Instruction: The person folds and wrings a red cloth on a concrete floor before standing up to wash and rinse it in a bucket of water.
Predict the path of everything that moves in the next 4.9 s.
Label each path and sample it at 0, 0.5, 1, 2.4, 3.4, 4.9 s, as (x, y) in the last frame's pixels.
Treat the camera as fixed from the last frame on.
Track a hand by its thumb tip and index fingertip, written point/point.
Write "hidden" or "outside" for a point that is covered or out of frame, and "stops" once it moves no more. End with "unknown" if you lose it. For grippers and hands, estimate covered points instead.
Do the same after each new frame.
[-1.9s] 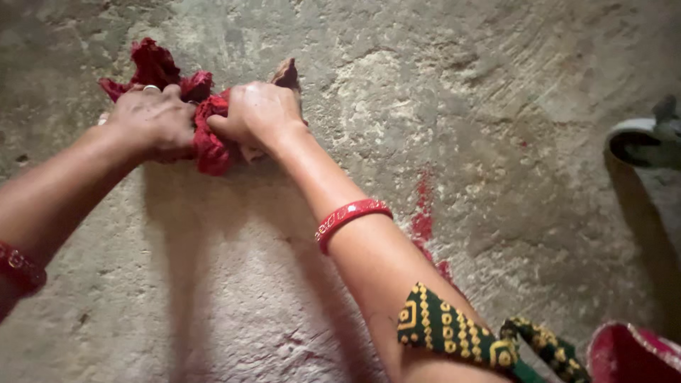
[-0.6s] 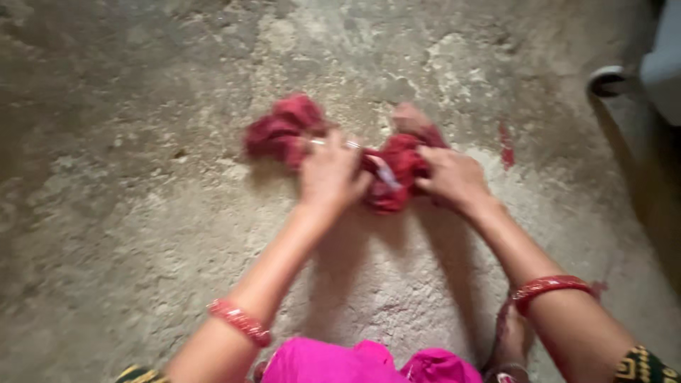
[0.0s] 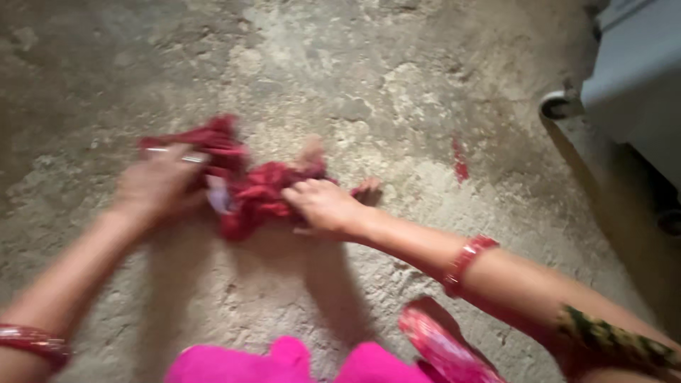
red cloth: (245, 191) (361, 178) (463, 222) (414, 220) (496, 269) (369, 222)
left hand: (202, 192)/(199, 165) (335, 177)/(328, 164) (431, 221)/(460, 214) (375, 226)/(391, 216) (467, 275)/(486, 268) (341, 256)/(351, 238)
right hand: (299, 225)/(289, 195) (449, 214)/(444, 186) (531, 241)/(541, 229) (441, 210)/(451, 195) (545, 293)/(570, 274) (383, 230)/(390, 210)

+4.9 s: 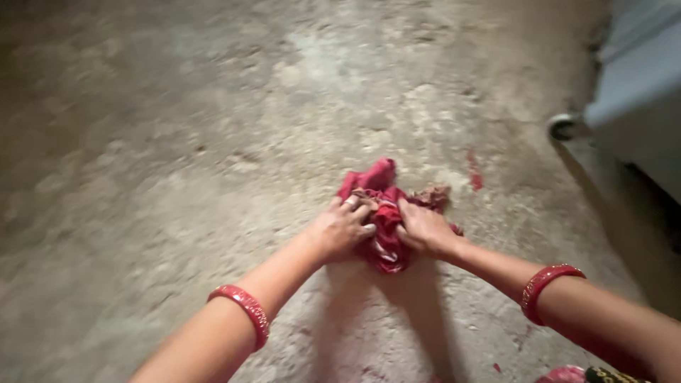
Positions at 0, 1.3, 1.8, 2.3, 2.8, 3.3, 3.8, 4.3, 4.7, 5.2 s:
red cloth: (385, 218) (314, 235) (195, 262) (333, 236) (137, 296) (258, 227) (267, 227) (188, 252) (345, 227) (138, 252)
left hand: (360, 247)/(369, 231) (267, 249)/(282, 231) (168, 266)/(164, 237) (291, 259)/(304, 241) (109, 307)/(95, 282) (210, 242)/(206, 227) (225, 259)/(243, 238) (146, 236)/(136, 214) (303, 254)/(323, 234) (93, 240)/(100, 215)
right hand: (398, 227)/(405, 209) (362, 204)/(378, 188) (224, 236)/(225, 211) (399, 210)/(408, 185) (160, 279)/(174, 255) (344, 209)/(346, 184) (291, 220)/(304, 199) (261, 237)/(262, 208) (394, 208)/(409, 193) (173, 251)/(186, 225)

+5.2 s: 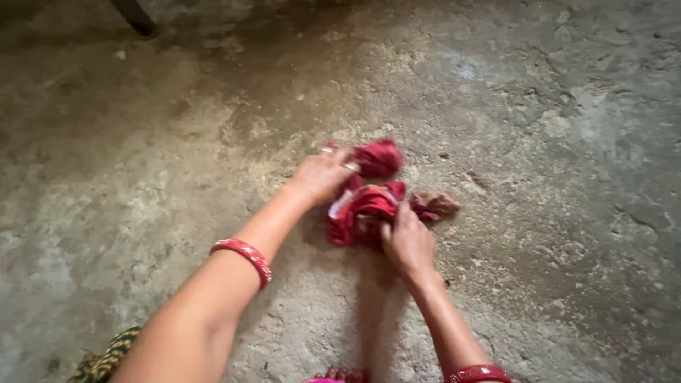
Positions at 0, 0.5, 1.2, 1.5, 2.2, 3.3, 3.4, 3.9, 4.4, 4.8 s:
red cloth: (362, 207) (488, 250) (382, 193) (335, 210) (502, 265) (530, 268) (517, 264) (289, 209) (496, 258) (546, 306)
left hand: (341, 183)/(353, 169) (469, 233)/(466, 199) (354, 170)/(364, 160) (299, 196)/(298, 167) (439, 241)/(468, 236) (466, 270)/(493, 242) (450, 251)/(480, 236) (247, 203)/(239, 182) (453, 227)/(464, 202) (495, 322)/(529, 301)
right hand: (386, 222)/(404, 208) (549, 272)/(563, 247) (422, 209)/(425, 201) (384, 230)/(395, 211) (558, 296)/(600, 284) (611, 331)/(666, 328) (574, 308)/(641, 315) (319, 257)/(334, 241) (589, 346)/(618, 330) (577, 373)/(610, 371)

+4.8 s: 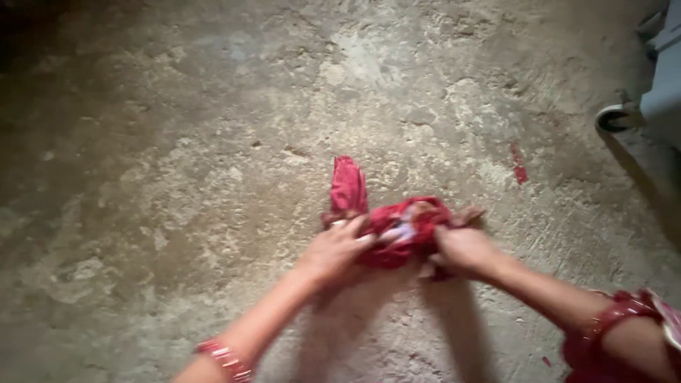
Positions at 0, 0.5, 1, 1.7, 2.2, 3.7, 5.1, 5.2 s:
red cloth: (392, 226) (363, 236) (616, 327) (441, 258) (624, 364) outside (612, 224) (673, 291)
left hand: (362, 264)/(375, 232) (310, 238)/(299, 212) (589, 316)/(596, 307) (427, 233)/(417, 209) (588, 352)/(594, 345) (619, 369)/(628, 362) (582, 203)/(596, 184) (650, 269)/(653, 265)
right hand: (433, 258)/(449, 242) (461, 239)/(450, 233) outside (493, 264)/(494, 237) outside outside outside/(675, 279) outside

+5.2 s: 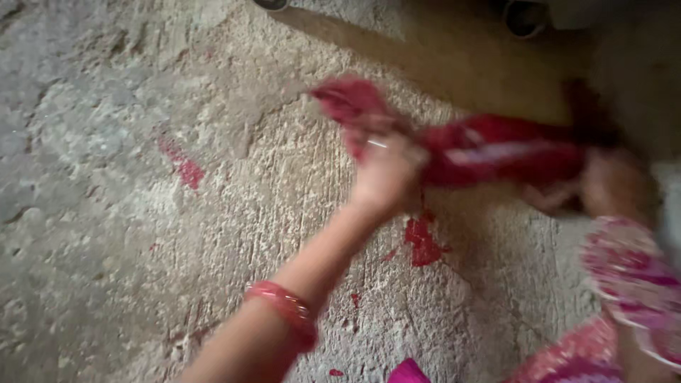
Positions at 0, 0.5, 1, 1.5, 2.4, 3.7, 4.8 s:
red cloth: (468, 149) (351, 124) (284, 125) (503, 227) (410, 186) (382, 223) (166, 212)
left hand: (402, 169)/(409, 157) (317, 129)/(324, 115) (259, 160)/(238, 116) (447, 264)/(459, 258) (362, 253)/(360, 196) (348, 236)/(349, 212) (152, 254)/(141, 233)
right hand: (578, 163)/(582, 159) (386, 81)/(386, 85) (376, 79)/(367, 78) (583, 255)/(608, 236) (540, 189)/(520, 162) (489, 234)/(479, 225) (200, 223)/(207, 182)

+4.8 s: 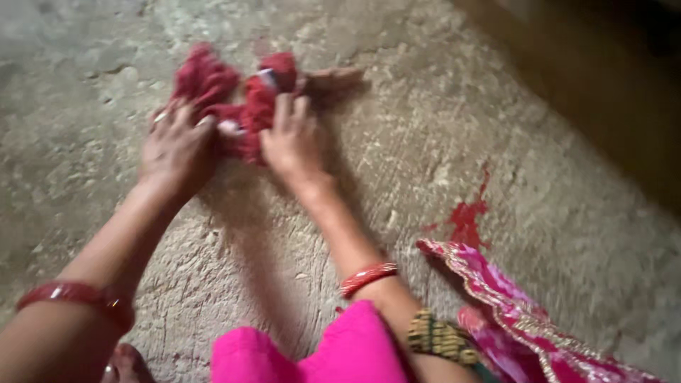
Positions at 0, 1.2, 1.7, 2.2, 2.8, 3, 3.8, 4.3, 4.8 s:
red cloth: (243, 112) (230, 158) (198, 155) (248, 195) outside (516, 354) (516, 292) (502, 366) (296, 235)
left hand: (218, 146)/(215, 123) (180, 173)/(183, 162) (185, 173)/(188, 162) (229, 209)/(220, 188) outside (457, 357)/(469, 343) (457, 298)/(470, 285) (442, 372)/(452, 363) (272, 255)/(260, 217)
right hand: (267, 134)/(287, 98) (302, 220)/(317, 192) (258, 243)/(247, 223) (359, 246)/(348, 232) outside outside (643, 372)/(646, 340) outside (357, 297)/(349, 286)

